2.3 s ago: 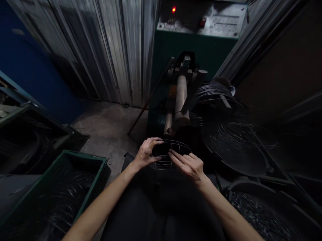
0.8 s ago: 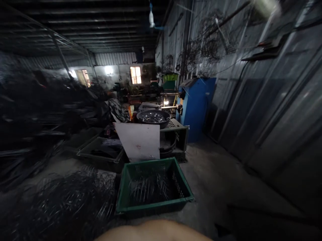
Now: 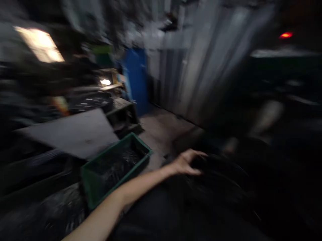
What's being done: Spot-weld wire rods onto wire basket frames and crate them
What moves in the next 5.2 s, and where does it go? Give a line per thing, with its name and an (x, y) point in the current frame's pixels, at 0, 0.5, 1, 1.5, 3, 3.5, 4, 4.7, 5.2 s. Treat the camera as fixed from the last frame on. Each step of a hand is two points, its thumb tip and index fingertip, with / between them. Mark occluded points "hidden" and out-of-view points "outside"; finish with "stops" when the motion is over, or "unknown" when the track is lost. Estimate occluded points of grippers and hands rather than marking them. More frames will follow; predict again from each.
round wire basket frame: (219, 179) (228, 181) (226, 176) (227, 169) (227, 162) (224, 162) (221, 162) (225, 173) (228, 172)
short wire rod: hidden hidden hidden hidden hidden hidden outside (266, 212) (232, 166)
left hand: (209, 178)/(212, 160) (213, 177)/(226, 167) (212, 170)/(222, 159) (214, 165)/(223, 155) (209, 160)/(213, 142) unknown

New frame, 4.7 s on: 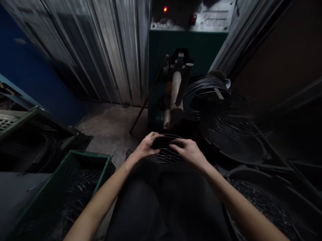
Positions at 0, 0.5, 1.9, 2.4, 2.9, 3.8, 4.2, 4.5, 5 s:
round wire basket frame: (168, 148) (169, 146) (168, 138) (166, 164) (168, 147) (169, 147) (169, 147) (169, 143) (169, 143)
short wire rod: (194, 158) (169, 139) hidden hidden hidden hidden hidden hidden hidden
short wire rod: hidden hidden hidden hidden hidden (171, 144) (171, 141) (171, 137) (170, 135)
left hand: (159, 149)/(164, 137) (159, 147)/(162, 134) (155, 141)/(152, 126) (164, 159)/(162, 144) (157, 150)/(160, 136) (158, 150)/(163, 137) (160, 149)/(163, 136) (159, 146)/(161, 133) (159, 147)/(160, 133)
right hand: (170, 144)/(167, 144) (172, 147)/(166, 144) (211, 166)/(208, 159) unknown

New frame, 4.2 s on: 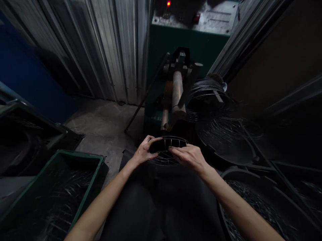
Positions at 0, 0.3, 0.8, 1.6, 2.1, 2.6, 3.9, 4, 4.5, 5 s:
round wire basket frame: (168, 150) (168, 146) (168, 145) (168, 141) (167, 138) (168, 144) (168, 155) (169, 155) (176, 160) (173, 156)
short wire rod: (171, 143) (170, 139) (169, 138) (169, 134) (169, 134) hidden hidden hidden hidden hidden
short wire rod: hidden hidden hidden hidden hidden hidden hidden hidden (188, 166) (173, 146)
left hand: (158, 152)/(162, 138) (158, 148)/(160, 135) (158, 149)/(159, 135) (158, 144)/(159, 131) (155, 143)/(158, 131) (153, 147)/(153, 134) (154, 157)/(152, 143) (155, 156)/(154, 143) (165, 160)/(171, 146) (160, 156)/(166, 141)
right hand: (175, 151)/(169, 150) (174, 147)/(168, 145) (175, 146)/(167, 144) (175, 143)/(166, 141) (172, 141)/(165, 140) (198, 166)/(197, 165) (243, 207)/(247, 220) (249, 208)/(253, 220) (195, 169)/(187, 164) (178, 157)/(169, 153)

